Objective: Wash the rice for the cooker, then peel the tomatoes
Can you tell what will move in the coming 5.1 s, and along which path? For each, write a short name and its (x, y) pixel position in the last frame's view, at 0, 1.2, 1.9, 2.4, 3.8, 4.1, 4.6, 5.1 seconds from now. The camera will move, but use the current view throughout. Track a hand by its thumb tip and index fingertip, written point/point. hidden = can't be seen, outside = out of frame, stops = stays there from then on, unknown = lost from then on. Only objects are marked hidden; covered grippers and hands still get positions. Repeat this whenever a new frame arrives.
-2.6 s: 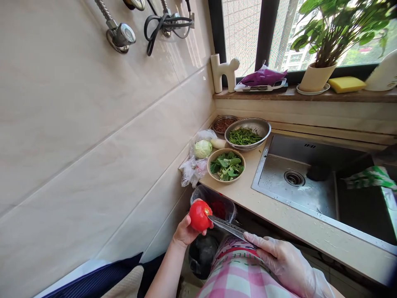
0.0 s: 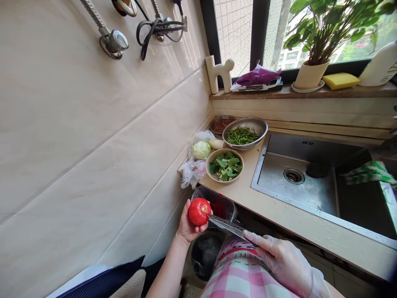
left hand: (191, 199)/(208, 204) (193, 205)/(207, 209) (199, 202)/(212, 214) (200, 205)/(208, 207) (189, 210)/(196, 201) (190, 213)/(196, 202) (195, 221)/(196, 206) (192, 213)/(198, 205)
right hand: (259, 247)/(244, 233) (256, 248)/(242, 236) (255, 241)/(241, 229) (254, 247)/(240, 235) (247, 249)/(233, 237) (245, 248)/(234, 238) (246, 251)/(234, 240) (247, 247)/(234, 235)

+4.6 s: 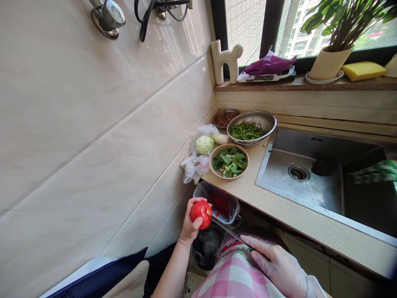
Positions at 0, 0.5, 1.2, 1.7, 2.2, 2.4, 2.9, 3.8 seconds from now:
red tomato: (201, 214) (202, 215) (203, 214) (204, 210) (205, 212) (205, 212) (206, 212) (208, 217)
kitchen knife with perforated blade: (232, 233) (230, 228) (231, 226) (234, 225) (234, 228) (233, 226) (235, 224) (237, 221)
left hand: (200, 219)/(200, 203) (197, 210)/(202, 202) (194, 202)/(209, 203) (198, 210)/(203, 197) (199, 208)/(206, 200) (199, 208)/(207, 201) (199, 200)/(212, 202) (206, 202)/(216, 207)
right hand: (252, 251)/(240, 239) (254, 246)/(240, 234) (256, 244)/(242, 230) (256, 241)/(242, 230) (254, 242)/(241, 232) (255, 241)/(241, 231) (256, 237)/(242, 227) (258, 228)/(245, 220)

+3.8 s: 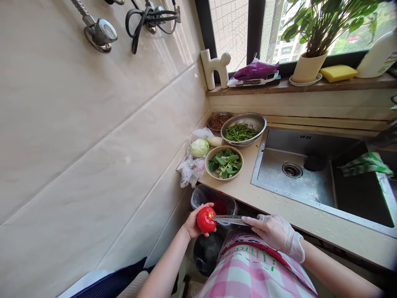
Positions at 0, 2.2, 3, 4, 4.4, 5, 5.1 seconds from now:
red tomato: (207, 219) outside hidden hidden hidden hidden hidden
red tomato: hidden hidden hidden hidden (335, 283) (200, 226) (199, 226)
kitchen knife with perforated blade: (234, 220) hidden hidden hidden hidden (235, 248) (232, 245)
left hand: (203, 204)/(214, 209) outside unknown

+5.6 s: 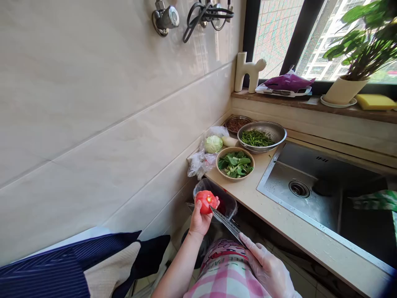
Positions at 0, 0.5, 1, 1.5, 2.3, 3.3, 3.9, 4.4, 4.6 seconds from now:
left hand: (200, 199)/(203, 191) (206, 203)/(200, 193) (205, 208)/(200, 195) (204, 206)/(202, 195) (200, 198)/(213, 197) (202, 189)/(216, 194) (202, 190)/(217, 200) (200, 198)/(214, 194) (202, 194)/(217, 199)
right hand: (249, 251)/(241, 233) (247, 249)/(239, 232) (250, 252)/(240, 235) (254, 249)/(243, 233) (258, 246)/(245, 230) (260, 246)/(247, 229) (258, 246)/(246, 230) (259, 249)/(246, 232) (259, 249)/(247, 232)

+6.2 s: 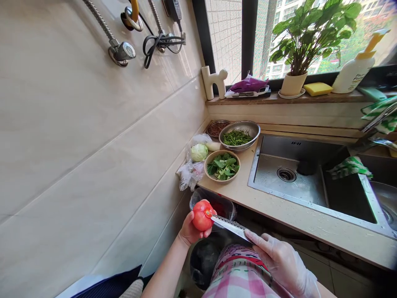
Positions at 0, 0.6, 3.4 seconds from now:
left hand: (193, 211)/(207, 204) (195, 203)/(211, 212) unknown

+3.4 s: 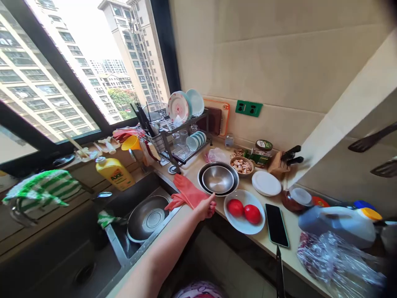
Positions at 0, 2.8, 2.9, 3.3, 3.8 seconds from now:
kitchen knife with perforated blade: hidden outside outside outside (87, 197)
nested empty metal bowls: (218, 179) outside outside outside hidden
chrome faucet lever: (104, 195) (104, 195) (104, 195) (104, 195) (89, 201)
left hand: (221, 193)/(219, 204) outside outside outside (70, 277)/(66, 280)

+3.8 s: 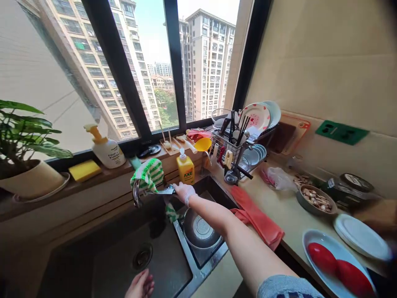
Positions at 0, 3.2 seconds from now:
chrome faucet lever: (165, 192) (176, 186)

